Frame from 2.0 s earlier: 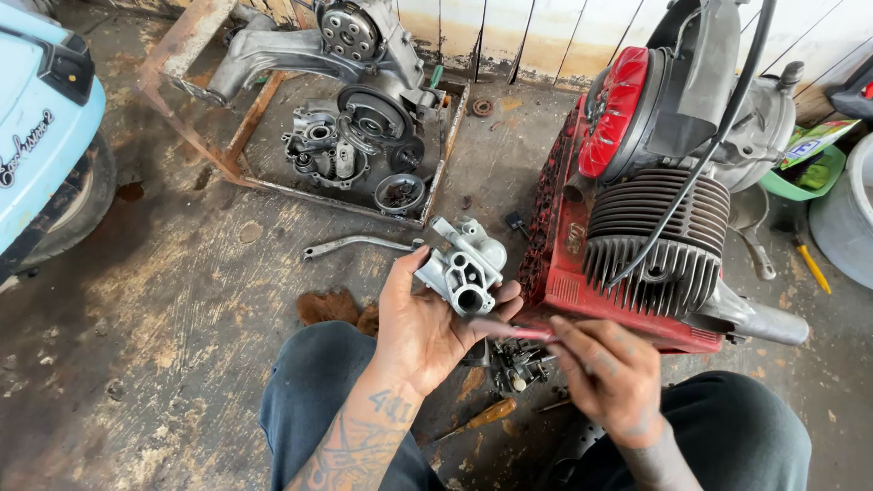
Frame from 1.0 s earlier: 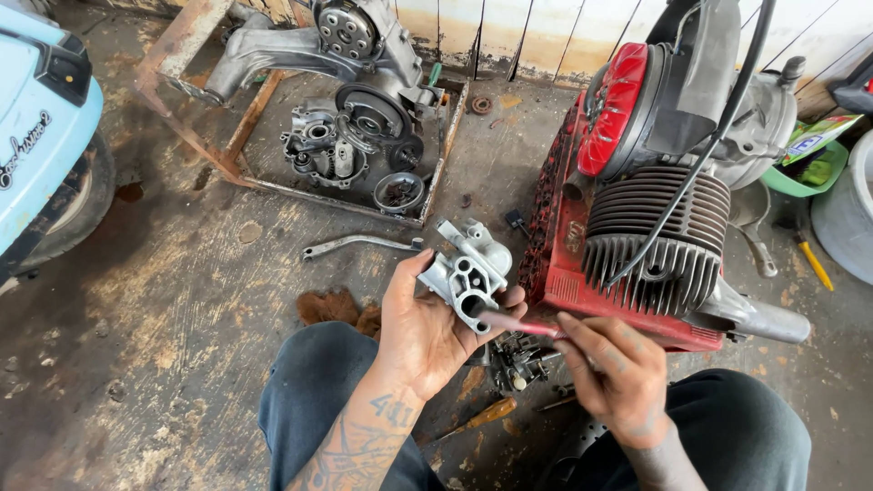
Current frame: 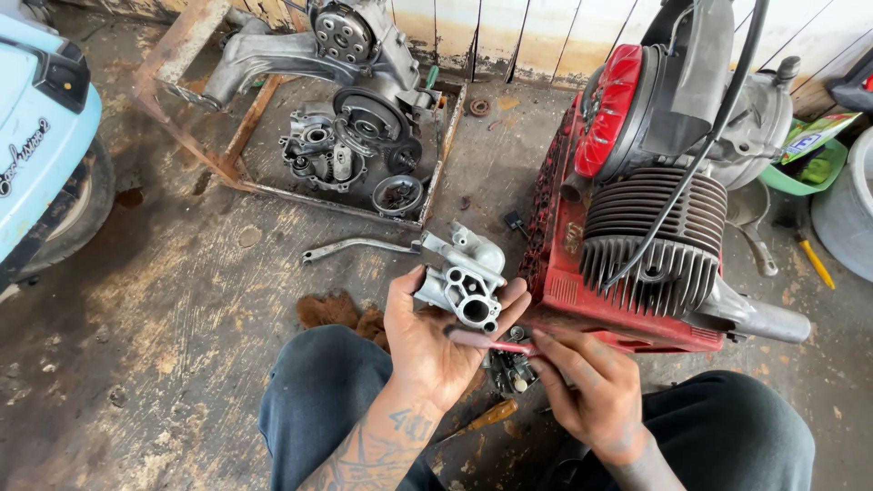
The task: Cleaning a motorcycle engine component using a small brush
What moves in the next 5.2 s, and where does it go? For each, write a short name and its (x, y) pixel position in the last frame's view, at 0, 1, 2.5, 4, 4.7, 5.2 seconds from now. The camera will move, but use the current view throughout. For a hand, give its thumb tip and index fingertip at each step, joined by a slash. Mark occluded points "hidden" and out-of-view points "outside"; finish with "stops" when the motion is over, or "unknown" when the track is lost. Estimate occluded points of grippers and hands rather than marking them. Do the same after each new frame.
silver carburetor body: (464, 277) (458, 272) (467, 281) (484, 291) (491, 295) (499, 298)
small red-handled brush: (513, 346) (539, 326) (549, 322) (556, 316) (538, 329) (562, 313)
left hand: (414, 273)/(479, 269) (409, 267)/(475, 254) (421, 274)/(484, 263) (439, 277)/(503, 282) (448, 282)/(506, 270) (461, 282)/(517, 275)
right hand: (534, 361)/(539, 337) (562, 342)/(564, 313) (568, 340)/(577, 312) (577, 335)/(583, 308) (559, 346)/(564, 320) (583, 334)/(590, 305)

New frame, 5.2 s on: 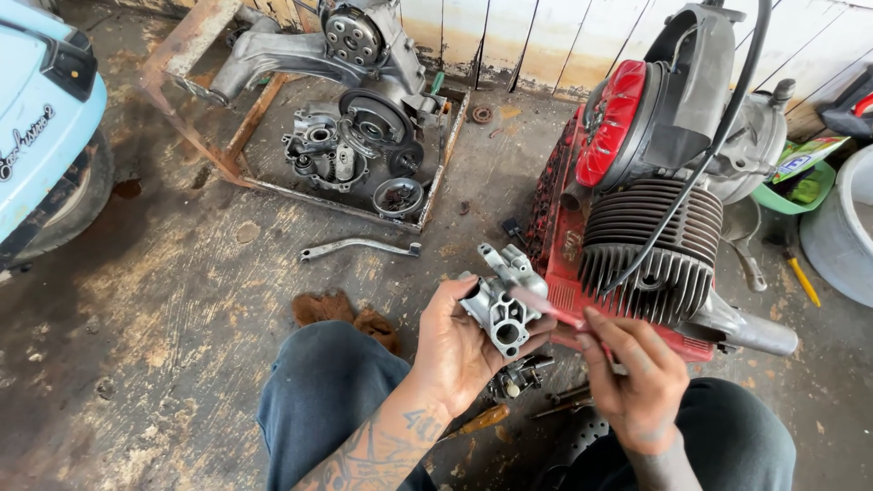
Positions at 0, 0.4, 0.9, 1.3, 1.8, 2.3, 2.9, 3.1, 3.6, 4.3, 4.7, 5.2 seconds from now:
silver carburetor body: (503, 299) (504, 299) (503, 298) (503, 296) (495, 291) (490, 284) (483, 281) (481, 282) (475, 278) (465, 273) stops
small red-handled brush: (563, 316) (551, 327) (565, 316) (549, 328) (557, 321) (521, 346) (522, 346) (550, 324) (537, 333) (546, 322) (524, 342) (541, 329)
left hand: (468, 282)/(522, 278) (467, 280)/(518, 275) (468, 282)/(519, 281) (463, 279)/(518, 276) (456, 273)/(507, 273) (451, 273)/(507, 270) (443, 267)/(492, 272) (441, 266)/(493, 265) (432, 264)/(490, 265) (427, 258)/(481, 249) (424, 258)/(480, 255) (416, 254)/(477, 248)
right hand: (583, 337)/(592, 309) (568, 346)/(579, 322) (584, 335)/(593, 311) (568, 345)/(576, 319) (578, 339)/(588, 312) (548, 360)/(550, 334) (546, 359)/(550, 333) (570, 340)/(580, 318) (557, 347)/(562, 324) (566, 341)/(574, 317) (548, 355)/(552, 330) (565, 346)/(569, 320)

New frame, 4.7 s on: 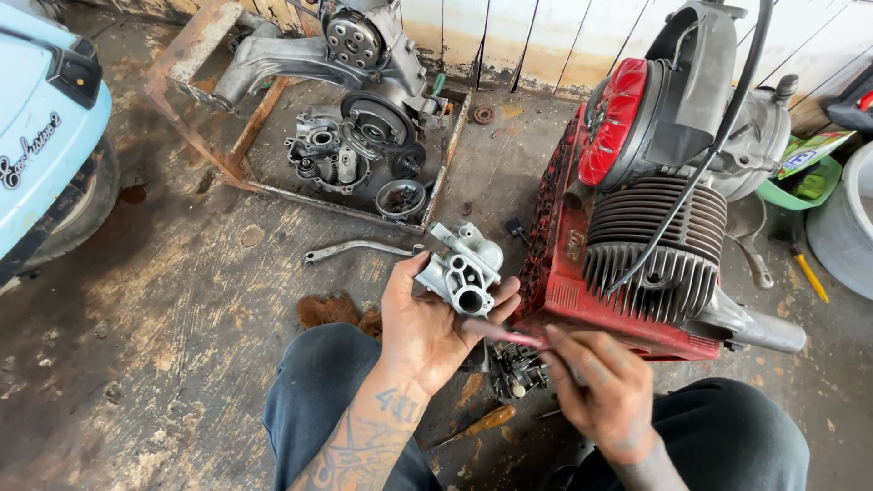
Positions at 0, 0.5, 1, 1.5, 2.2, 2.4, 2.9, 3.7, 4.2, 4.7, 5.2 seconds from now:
silver carburetor body: (461, 270) (456, 268) (455, 269) (460, 270) (465, 274) (467, 275) (471, 279) (489, 285) (502, 295) stops
small red-handled brush: (524, 340) (540, 326) (535, 330) (517, 344) (544, 321) (516, 345) (546, 321) (534, 329) (532, 333) (550, 321) (566, 315)
left hand: (419, 257)/(477, 252) (412, 254)/(474, 246) (411, 255)/(471, 249) (416, 256)/(474, 247) (423, 261)/(480, 253) (422, 261)/(480, 260) (429, 265)/(486, 261) (451, 272)/(506, 267) (465, 277)/(521, 274) stops
right hand: (548, 352)/(551, 327) (565, 342)/(569, 317) (558, 344)/(563, 317) (543, 355)/(546, 334) (567, 338)/(571, 311) (541, 358)/(542, 333) (569, 338)/(575, 312) (556, 344)/(560, 316) (556, 349)/(561, 322) (573, 339)/(582, 313) (587, 333)/(593, 309)

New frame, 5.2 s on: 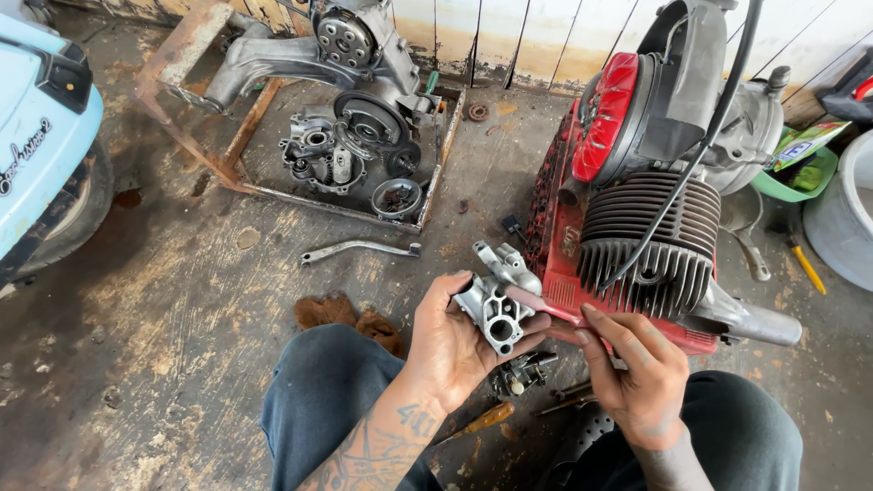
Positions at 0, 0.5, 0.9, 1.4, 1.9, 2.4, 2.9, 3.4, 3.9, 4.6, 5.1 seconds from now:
silver carburetor body: (498, 296) (491, 287) (485, 285) (479, 280) (472, 277) (467, 275) (468, 275) (471, 274) (481, 280) (494, 287) (501, 291)
small red-handled brush: (563, 315) (528, 336) (551, 319) (517, 345) (548, 322) (517, 346) (538, 333) (540, 325) (519, 345) (535, 329) (532, 334)
left hand: (460, 276)/(517, 278) (451, 274)/(506, 269) (445, 269)/(501, 273) (439, 265)/(491, 263) (432, 261)/(490, 257) (425, 260)/(479, 256) (425, 260)/(483, 260) (430, 261)/(486, 259) (441, 266)/(494, 265) (455, 273)/(513, 265) (462, 276)/(522, 271)
right hand: (584, 334)/(590, 309) (555, 350)/(557, 323) (573, 337)/(581, 310) (543, 356)/(545, 335) (575, 340)/(579, 314) (545, 356)/(547, 333) (560, 347)/(564, 321) (565, 338)/(571, 313) (546, 357)/(546, 330) (558, 345)/(564, 320) (557, 347)/(563, 323)

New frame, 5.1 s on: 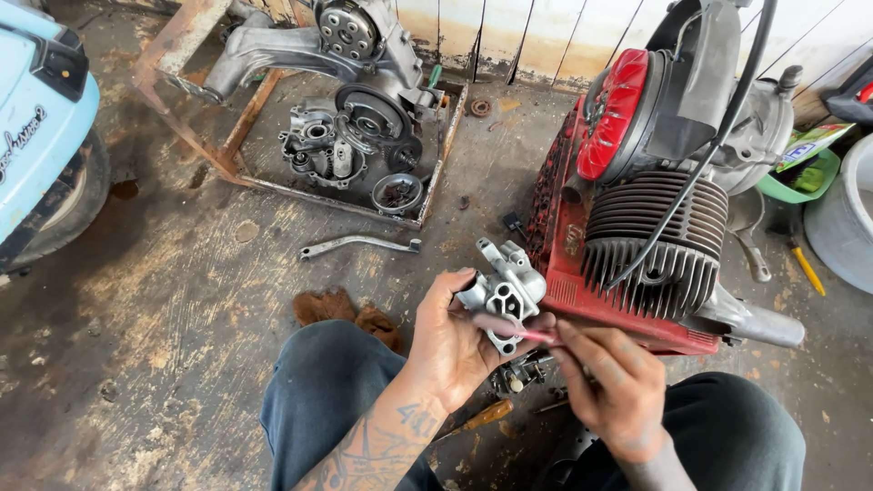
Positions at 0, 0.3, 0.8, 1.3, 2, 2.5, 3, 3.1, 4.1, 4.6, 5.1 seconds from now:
silver carburetor body: (502, 292) (504, 294) (504, 294) (504, 293) (491, 287) (482, 281) (470, 274) (468, 276) (458, 270) stops
small red-handled brush: (533, 336) (538, 332) (569, 312) (548, 325) (561, 317) (527, 336) (522, 339) (532, 333) (540, 324) (530, 334) (523, 343)
left hand: (463, 276)/(524, 271) (466, 277)/(521, 275) (469, 276)/(518, 279) (466, 277)/(514, 271) (452, 269)/(510, 269) (443, 269)/(499, 262) (429, 263)/(487, 263) (427, 263)/(483, 260) (417, 255)/(479, 251) stops
right hand: (558, 348)/(565, 324) (564, 348)/(568, 322) (591, 334)/(598, 308) (570, 341)/(578, 315) (583, 337)/(592, 311) (551, 351)/(555, 325) (547, 351)/(551, 330) (551, 349)/(556, 326) (565, 342)/(568, 314) (555, 347)/(558, 324) (549, 355)/(553, 331)

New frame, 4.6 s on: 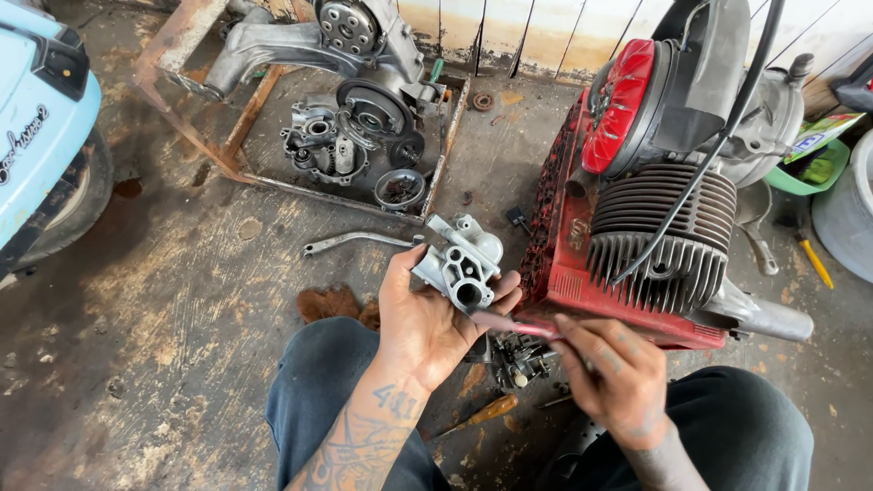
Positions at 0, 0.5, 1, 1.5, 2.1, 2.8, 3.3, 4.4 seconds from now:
silver carburetor body: (458, 263) (460, 265) (461, 265) (459, 267) (473, 272) (480, 272) (489, 278) (500, 291)
small red-handled brush: (532, 329) (525, 337) (521, 341) (521, 341) (520, 342) (539, 327) (525, 340) (563, 310)
left hand: (416, 250)/(480, 247) (415, 250)/(479, 247) (416, 250)/(479, 248) (416, 252)/(477, 249) (430, 256)/(487, 257) (437, 260)/(497, 255) (450, 265)/(504, 266) (462, 271)/(518, 272)
right hand: (557, 342)/(560, 319) (551, 350)/(555, 326) (548, 353)/(551, 331) (546, 353)/(551, 330) (545, 354)/(549, 331) (563, 341)/(565, 317) (549, 354)/(552, 328) (584, 324)/(593, 303)

